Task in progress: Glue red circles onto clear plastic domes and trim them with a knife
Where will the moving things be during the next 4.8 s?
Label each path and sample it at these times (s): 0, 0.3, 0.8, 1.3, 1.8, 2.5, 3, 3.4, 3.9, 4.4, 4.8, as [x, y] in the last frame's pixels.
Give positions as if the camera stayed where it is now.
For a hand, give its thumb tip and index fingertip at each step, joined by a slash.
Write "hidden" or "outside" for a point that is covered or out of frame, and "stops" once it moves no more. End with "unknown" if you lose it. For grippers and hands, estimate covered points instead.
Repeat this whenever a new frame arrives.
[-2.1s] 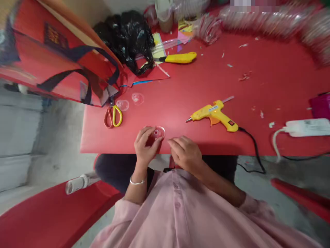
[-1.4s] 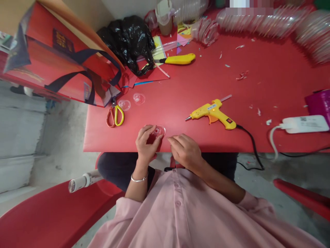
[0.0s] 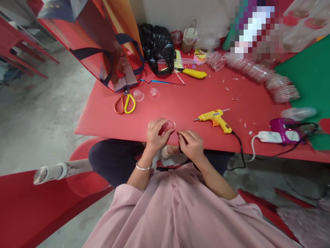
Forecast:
clear plastic dome: [169, 127] [168, 124] [168, 125] [167, 127] [165, 126] stops
red circle cutout: hidden hidden [169, 124] [170, 126] [166, 125] [167, 123] [167, 122] [168, 123] [171, 121] [175, 119] [176, 122]
left hand: [172, 129]/[168, 121] [169, 129]/[166, 120] [167, 129]/[166, 122] [166, 130]/[164, 123] [165, 132]/[161, 123] [165, 131]/[161, 119] [166, 130]/[162, 118] [166, 130]/[163, 119] [166, 130]/[160, 120] stops
right hand: [181, 136]/[177, 133] [182, 135]/[178, 133] [182, 135]/[178, 133] [180, 132]/[179, 122] [173, 129]/[169, 118] [171, 128]/[169, 119] [171, 128]/[171, 121] [173, 127]/[169, 125] [181, 123]/[176, 123] [185, 121]/[181, 120] [185, 124]/[181, 126]

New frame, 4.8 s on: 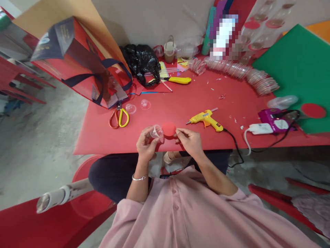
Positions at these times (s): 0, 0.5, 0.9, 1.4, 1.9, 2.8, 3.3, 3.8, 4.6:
clear plastic dome: [157, 133] [159, 133] [160, 133] [162, 133] stops
yellow hot glue gun: [205, 118] [206, 117] [206, 118] [207, 120] [183, 117] [181, 118] stops
left hand: [159, 139]/[152, 129] [162, 139]/[155, 129] [162, 139]/[156, 128] [163, 138]/[161, 128] stops
right hand: [176, 130]/[174, 132] [204, 124]/[212, 114] [201, 125]/[212, 117] [204, 126]/[211, 122] [187, 124]/[188, 116] [185, 125]/[184, 118] stops

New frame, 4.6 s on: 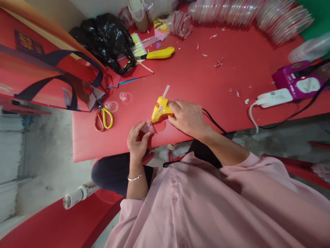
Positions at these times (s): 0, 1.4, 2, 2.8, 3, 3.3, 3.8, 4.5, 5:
yellow hot glue gun: [162, 108] [162, 108] [163, 107] [164, 106] [164, 105] [165, 104] [166, 104] [168, 103] [169, 102]
right hand: [171, 113]/[169, 105] [171, 112]/[169, 105] [173, 112]/[169, 104] [174, 111]/[171, 102] [174, 111]/[171, 102] [175, 111]/[172, 101] [176, 110]/[172, 100] [178, 109]/[175, 99] [179, 109]/[176, 99]

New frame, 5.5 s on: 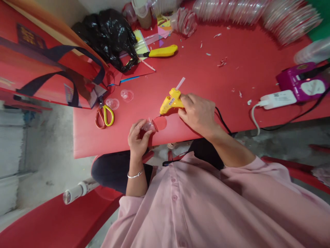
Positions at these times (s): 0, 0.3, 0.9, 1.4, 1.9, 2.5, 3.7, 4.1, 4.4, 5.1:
yellow hot glue gun: [173, 101] [174, 101] [176, 102] [178, 102] stops
right hand: [184, 107]/[180, 98] [186, 107]/[182, 98] [188, 108]/[184, 98] [190, 108]/[186, 100] [191, 110]/[187, 101] [184, 111]/[187, 100] [188, 109]/[187, 98] stops

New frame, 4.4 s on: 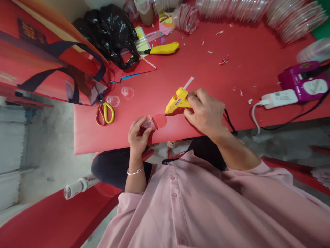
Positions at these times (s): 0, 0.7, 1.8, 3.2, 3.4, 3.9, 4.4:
yellow hot glue gun: [179, 101] [179, 101] [180, 104] [180, 105] [180, 104] [180, 109] [177, 112]
right hand: [190, 108]/[187, 97] [191, 108]/[187, 98] [192, 111]/[188, 102] [192, 111]/[188, 101] [192, 110]/[187, 100] [192, 115]/[188, 106] [190, 117]/[184, 108]

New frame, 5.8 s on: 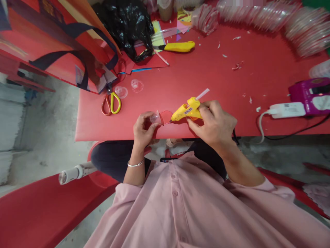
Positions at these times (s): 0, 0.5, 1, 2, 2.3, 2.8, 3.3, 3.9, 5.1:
yellow hot glue gun: [188, 110] [205, 105] [192, 109] [187, 111] [183, 115] [178, 116] [172, 113] [172, 110] [180, 116]
right hand: [191, 118]/[197, 107] [191, 119]/[211, 107] [198, 118]/[200, 108] [196, 120]/[195, 110] [192, 122]/[190, 113] [188, 122]/[185, 113] [182, 119]/[180, 110] [184, 117]/[179, 107] [192, 121]/[188, 112]

